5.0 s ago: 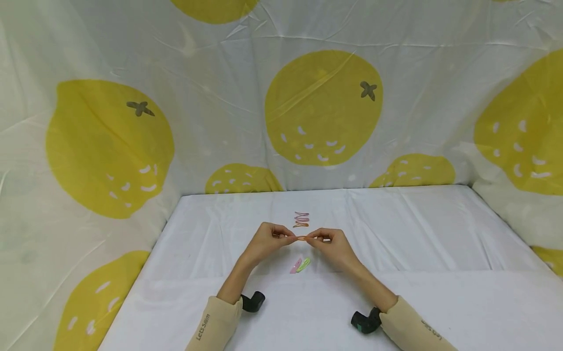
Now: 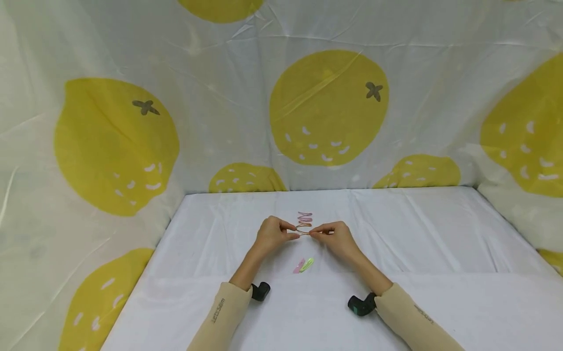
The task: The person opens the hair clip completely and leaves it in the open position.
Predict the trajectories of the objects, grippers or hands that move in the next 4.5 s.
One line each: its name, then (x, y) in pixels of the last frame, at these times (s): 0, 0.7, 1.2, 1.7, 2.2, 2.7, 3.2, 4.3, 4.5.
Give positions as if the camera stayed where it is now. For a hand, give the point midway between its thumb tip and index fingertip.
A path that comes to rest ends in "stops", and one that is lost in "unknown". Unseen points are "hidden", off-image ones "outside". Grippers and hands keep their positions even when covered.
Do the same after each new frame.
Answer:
light green hair clip: (307, 264) (307, 264) (307, 264) (307, 264) (307, 264) (308, 264) (308, 258) (310, 238) (310, 236)
left hand: (292, 235) (292, 232) (291, 232) (287, 238) (293, 262) (298, 265) (302, 258) (298, 240) (298, 240)
right hand: (305, 235) (305, 229) (305, 229) (309, 232) (306, 258) (309, 264) (305, 251) (310, 242) (310, 240)

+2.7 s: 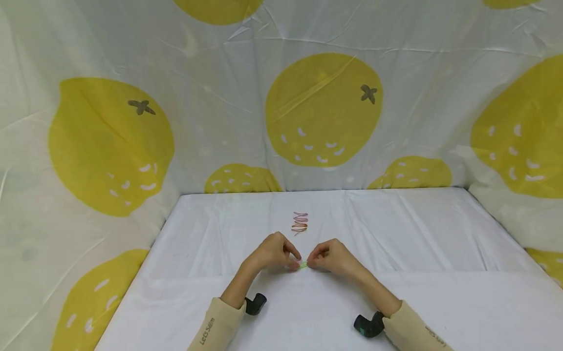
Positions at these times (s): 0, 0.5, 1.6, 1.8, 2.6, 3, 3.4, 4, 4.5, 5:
light green hair clip: (304, 264) (304, 257) (305, 238) (305, 236) (306, 240) (305, 238) (306, 238) (302, 240) (300, 234) (299, 232)
left hand: (294, 265) (298, 258) (293, 240) (294, 240) (296, 241) (295, 241) (293, 241) (289, 242) (286, 237) (286, 235)
right hand: (304, 263) (301, 251) (306, 242) (306, 240) (306, 242) (305, 239) (307, 240) (304, 241) (302, 236) (301, 234)

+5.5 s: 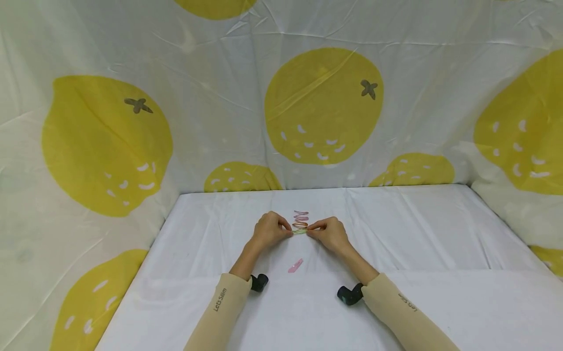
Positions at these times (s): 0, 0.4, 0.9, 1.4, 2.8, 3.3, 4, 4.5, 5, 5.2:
pink hair clip: (295, 265) (295, 265) (295, 265) (297, 265) (301, 244) (304, 246) (303, 241) stops
left hand: (286, 233) (284, 235) (285, 256) (287, 267) (297, 245) (297, 241) (291, 241) stops
right hand: (302, 233) (308, 234) (295, 263) (296, 266) (299, 245) (299, 252) (301, 245) stops

